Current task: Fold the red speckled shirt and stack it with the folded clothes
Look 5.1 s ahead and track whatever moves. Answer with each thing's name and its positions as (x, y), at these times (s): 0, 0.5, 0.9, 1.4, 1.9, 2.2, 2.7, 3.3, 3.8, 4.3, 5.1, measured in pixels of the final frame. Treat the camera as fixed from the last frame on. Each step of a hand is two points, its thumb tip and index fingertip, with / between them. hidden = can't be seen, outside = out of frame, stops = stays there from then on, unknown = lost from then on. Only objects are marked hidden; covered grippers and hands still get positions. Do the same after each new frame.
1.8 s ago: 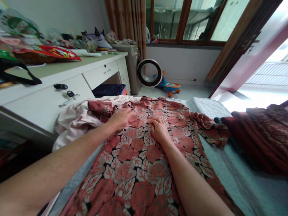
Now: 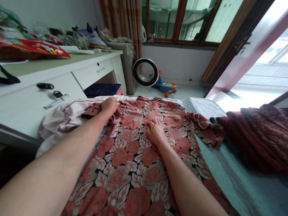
red floral shirt: (144, 145) (144, 145) (144, 145) (145, 144) (145, 145) (146, 146) (147, 146) (146, 145) (144, 145) (146, 144) (148, 140)
left hand: (119, 103)/(117, 104) (133, 114)/(134, 111) (138, 111)/(136, 110) (144, 114)/(140, 106) (146, 117)/(143, 111) (152, 122)/(154, 118) (160, 130)/(155, 120) (159, 124)/(155, 117) stops
right hand: (149, 128)/(145, 126) (149, 128)/(145, 126) (149, 127)/(145, 126) (149, 128)/(145, 125) (149, 127)/(146, 125) (155, 122)/(153, 118) (171, 118)/(171, 114) (163, 123)/(162, 120) (164, 122)/(164, 120) (170, 118)/(171, 115) (163, 107)/(163, 104)

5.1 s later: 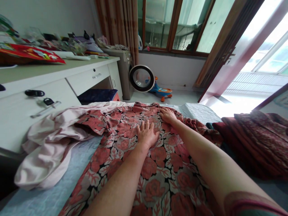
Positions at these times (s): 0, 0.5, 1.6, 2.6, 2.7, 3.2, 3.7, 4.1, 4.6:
red floral shirt: (146, 148) (147, 149) (147, 161) (147, 179) (148, 183) (147, 197) (147, 199) (147, 204) (146, 203)
right hand: (161, 113)/(160, 110) (162, 116)/(161, 112) (175, 162)/(173, 150) (215, 204)/(204, 189) (218, 211)/(206, 196) outside outside outside outside

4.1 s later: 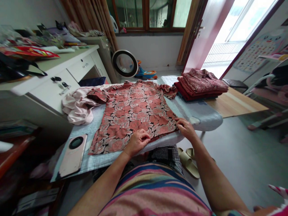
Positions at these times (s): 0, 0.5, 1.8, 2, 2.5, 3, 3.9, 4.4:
left hand: (150, 139)/(150, 141) (150, 141)/(150, 141) (150, 142)/(150, 143) (150, 142)/(150, 143) (150, 142)/(150, 142) (135, 134)/(137, 132) (148, 137)/(151, 130) (129, 130)/(129, 123)
right hand: (178, 125)/(177, 127) (176, 131)/(174, 127) (184, 123)/(181, 124) (180, 125)/(178, 124) (160, 121)/(158, 120) (156, 119)/(155, 116) stops

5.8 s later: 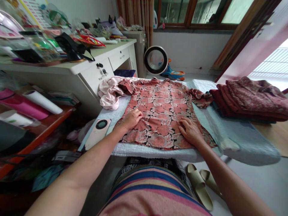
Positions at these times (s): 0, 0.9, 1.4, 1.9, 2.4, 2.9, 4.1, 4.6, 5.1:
left hand: (140, 116)/(141, 118) (142, 136)/(143, 132) (142, 134)/(142, 134) (142, 130)/(144, 124) (141, 124)/(143, 121) (146, 121)/(146, 115) (150, 99)/(148, 97) (159, 122)/(160, 114) (140, 111)/(140, 107)
right hand: (179, 126)/(178, 122) (179, 125)/(177, 124) (152, 115)/(151, 117) (147, 111)/(143, 109) (158, 114)/(155, 111) (161, 116)/(159, 113) (163, 116)/(161, 112) stops

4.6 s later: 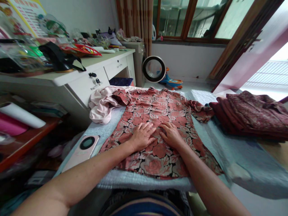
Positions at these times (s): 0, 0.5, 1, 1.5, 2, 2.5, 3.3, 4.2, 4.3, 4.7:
left hand: (155, 139)/(156, 129) (134, 126)/(135, 121) (160, 145)/(160, 134) (160, 144)/(160, 133) (161, 149)/(163, 140) (163, 172)/(164, 172) (164, 176)/(163, 178) (163, 175)/(166, 173) (163, 176)/(165, 174) (147, 150)/(150, 149)
right hand: (160, 132)/(159, 127) (160, 132)/(159, 127) (161, 132)/(159, 127) (163, 135)/(163, 135) (171, 161)/(167, 156) (177, 170)/(170, 172) (174, 175)/(172, 180) (185, 173)/(183, 178) (190, 171)/(188, 175) (189, 155)/(187, 156)

